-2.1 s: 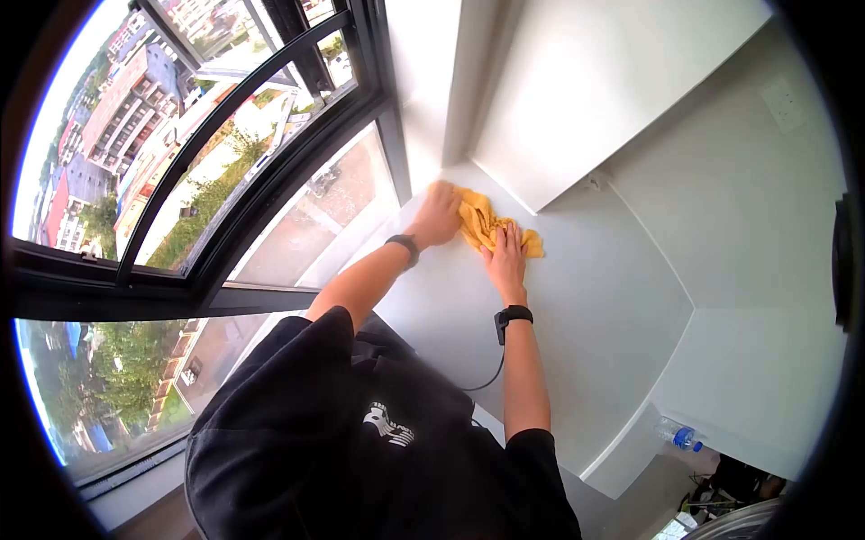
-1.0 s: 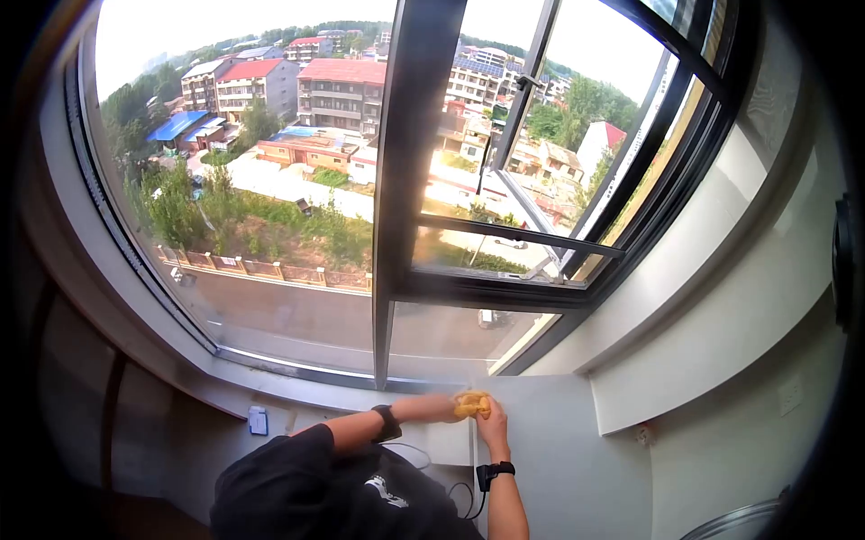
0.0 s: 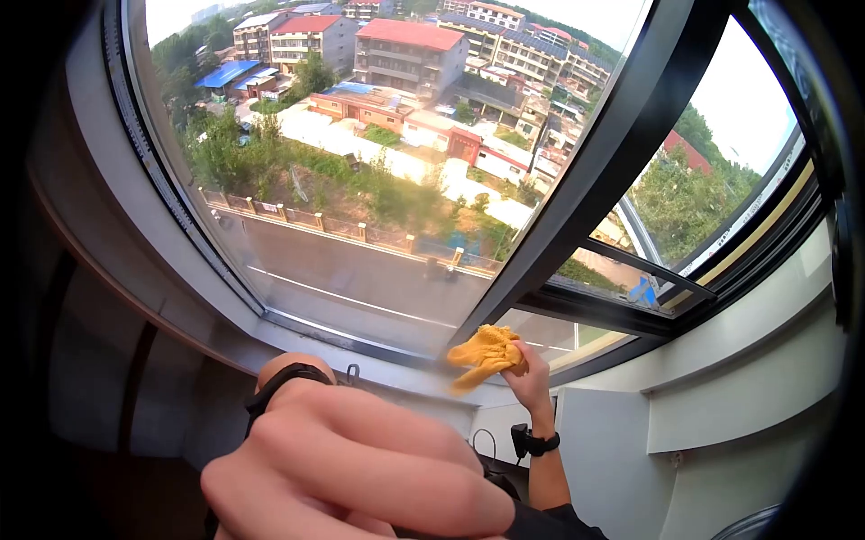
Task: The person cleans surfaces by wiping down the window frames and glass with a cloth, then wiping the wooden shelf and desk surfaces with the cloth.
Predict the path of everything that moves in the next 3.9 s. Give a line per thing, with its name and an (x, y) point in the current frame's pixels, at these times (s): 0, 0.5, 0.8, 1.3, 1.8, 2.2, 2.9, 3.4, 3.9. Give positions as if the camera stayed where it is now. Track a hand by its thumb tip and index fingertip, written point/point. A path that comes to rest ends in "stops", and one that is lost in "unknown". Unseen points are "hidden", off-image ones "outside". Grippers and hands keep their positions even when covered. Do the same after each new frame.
yellow cloth: (487, 354) (507, 356) (545, 338) (558, 334) (620, 255) (683, 94) (698, 44) (620, 171) (680, 62)
left hand: outside (570, 487)/(592, 463) (503, 358)/(501, 339) (473, 364)/(486, 336) (507, 301)/(504, 276) (620, 42)/(640, 37) (719, 80)/(702, 46) (603, 189)/(602, 146) (683, 85)/(660, 17)
right hand: (499, 368)/(512, 343) (514, 372)/(532, 348) (536, 359)/(569, 331) (553, 354)/(589, 319) (648, 268)/(687, 237) (713, 127)/(732, 118) (715, 66)/(716, 44) (624, 181)/(653, 152) (700, 86)/(703, 64)

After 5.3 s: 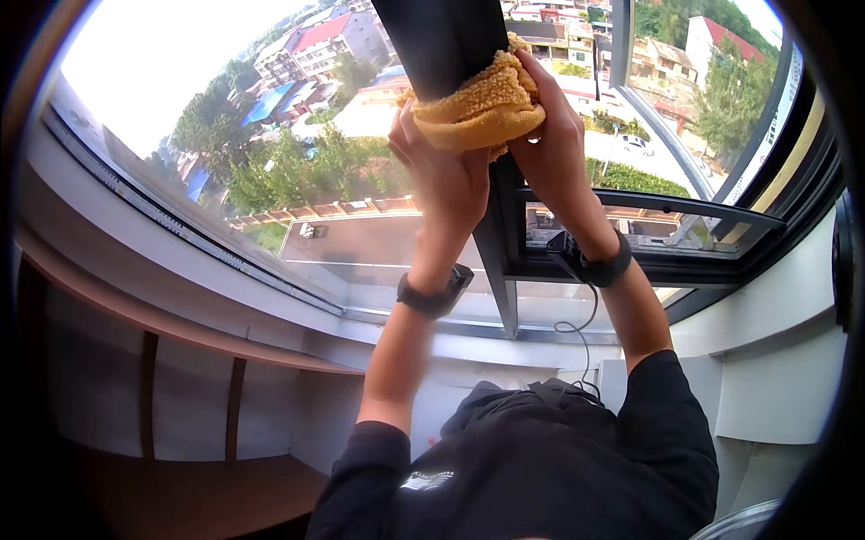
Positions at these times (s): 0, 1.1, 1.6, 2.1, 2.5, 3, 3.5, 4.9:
yellow cloth: (478, 108) (479, 82) (503, 200) (528, 226) (620, 211) (733, 223) (768, 228) (644, 210)
left hand: (485, 134)/(413, 100) (500, 117)/(394, 74) (507, 210)/(449, 186) (515, 246)/(503, 204) (577, 210)/(606, 172) (710, 218)/(719, 188) (751, 223)/(752, 202) (619, 218)/(620, 196)
right hand: (501, 114)/(517, 49) (501, 84)/(522, 30) (520, 194)/(523, 148) (532, 219)/(537, 181) (638, 212)/(638, 190) (730, 219)/(740, 198) (766, 234)/(775, 209) (663, 205)/(665, 189)

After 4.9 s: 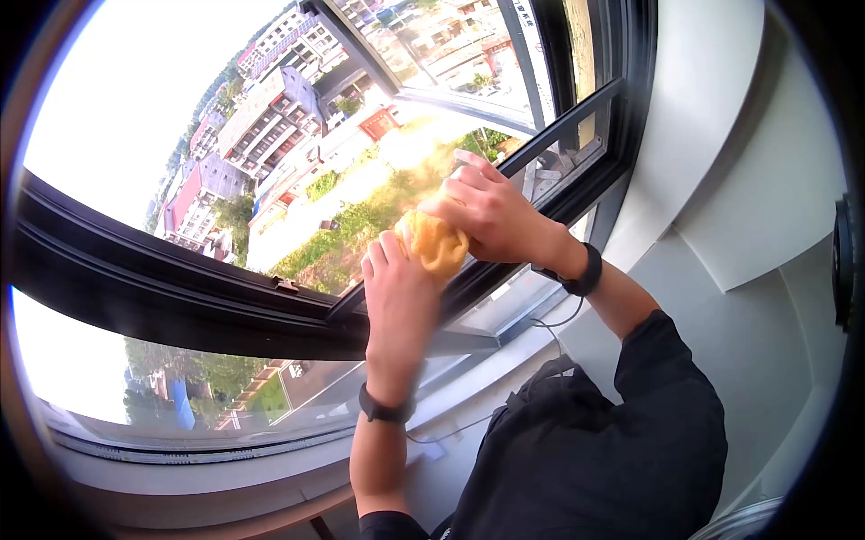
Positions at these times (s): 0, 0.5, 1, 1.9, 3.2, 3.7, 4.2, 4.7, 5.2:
yellow cloth: (434, 242) (585, 127) (546, 147) (426, 328) (608, 184) (547, 235) (438, 326) (546, 241) (603, 189)
left hand: (420, 267)/(408, 246) (559, 148)/(546, 109) (518, 177)/(504, 143) (419, 350)/(413, 332) (593, 223)/(594, 207) (536, 274)/(536, 259) (429, 354)/(430, 337) (534, 276)/(534, 257) (593, 224)/(592, 213)
right hand: (448, 221)/(431, 211) (572, 127)/(568, 94) (558, 148)/(537, 121) (443, 334)/(421, 331) (616, 186)/(617, 173) (553, 248)/(551, 233) (460, 332)/(449, 322) (554, 247)/(553, 234) (602, 195)/(609, 180)

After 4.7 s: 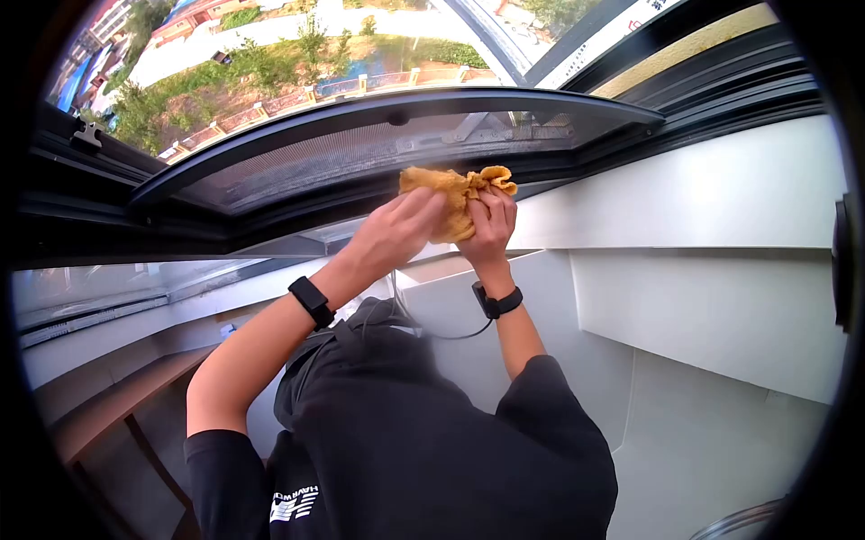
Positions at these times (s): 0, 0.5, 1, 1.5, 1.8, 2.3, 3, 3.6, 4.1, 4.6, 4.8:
yellow cloth: (454, 197) (545, 182) (366, 217) (272, 247) (242, 316) (203, 351) (160, 423) (147, 451) (143, 448) stops
left hand: (418, 229)/(430, 207) (515, 209)/(519, 198) (328, 251)/(342, 232) (261, 279)/(256, 258) (239, 336)/(208, 281) (206, 380)/(194, 354) (180, 433)/(138, 394) (152, 458)/(146, 451) (146, 456)/(140, 450) stops
right hand: (457, 208)/(467, 194) (536, 185)/(554, 177) (373, 235)/(376, 216) (302, 273)/(282, 254) (262, 318)/(232, 311) (209, 336)/(178, 332) (158, 414)/(141, 408) (225, 435)/(220, 427) (294, 416)/(297, 406) (308, 439)/(312, 434) (306, 437)/(309, 433)

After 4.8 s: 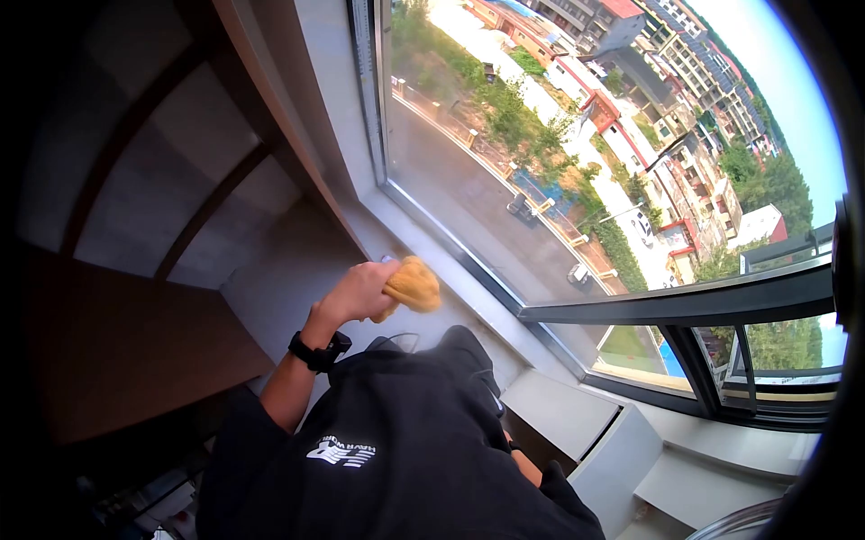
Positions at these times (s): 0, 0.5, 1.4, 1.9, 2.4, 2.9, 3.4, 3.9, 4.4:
yellow cloth: (411, 285) (413, 278) (499, 263) (647, 230) (638, 129) hidden hidden hidden hidden
left hand: (397, 292)/(395, 276) (399, 285)/(396, 269) (476, 275)/(488, 250) (622, 243)/(634, 206) (583, 128)/(591, 109) outside unknown
right hand: (485, 429)/(480, 426) (494, 413)/(488, 408) (632, 302)/(634, 292) (660, 250)/(679, 217) (674, 162)/(685, 140) unknown

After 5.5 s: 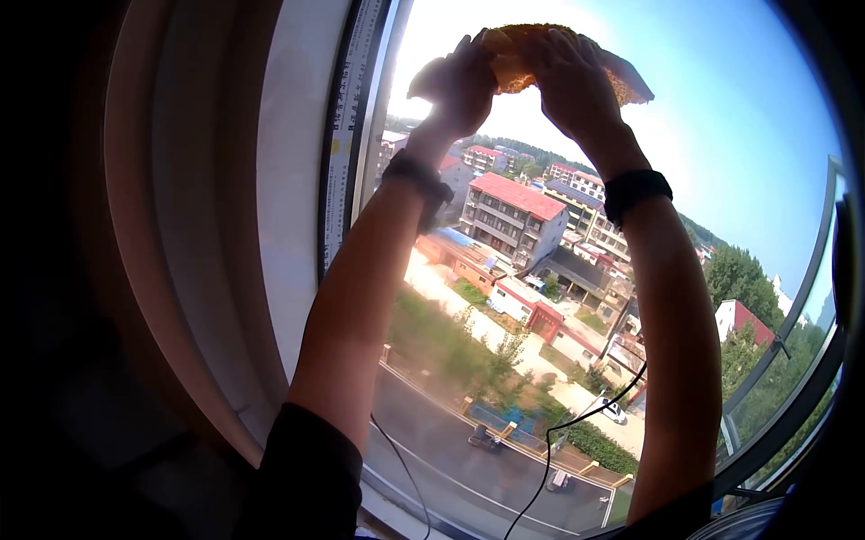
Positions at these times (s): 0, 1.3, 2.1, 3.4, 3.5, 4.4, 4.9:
yellow cloth: (520, 57) (609, 334) (713, 259) (731, 343) (765, 289) hidden (831, 319)
left hand: (488, 74)/(493, 65) (576, 339)/(603, 312) (687, 268)/(704, 251) (705, 332)/(735, 337) (747, 290)/(770, 274) unknown
right hand: (541, 67)/(526, 44) (625, 370)/(611, 345) (709, 310)/(713, 277) (732, 375)/(732, 357) (770, 322)/(772, 296) unknown

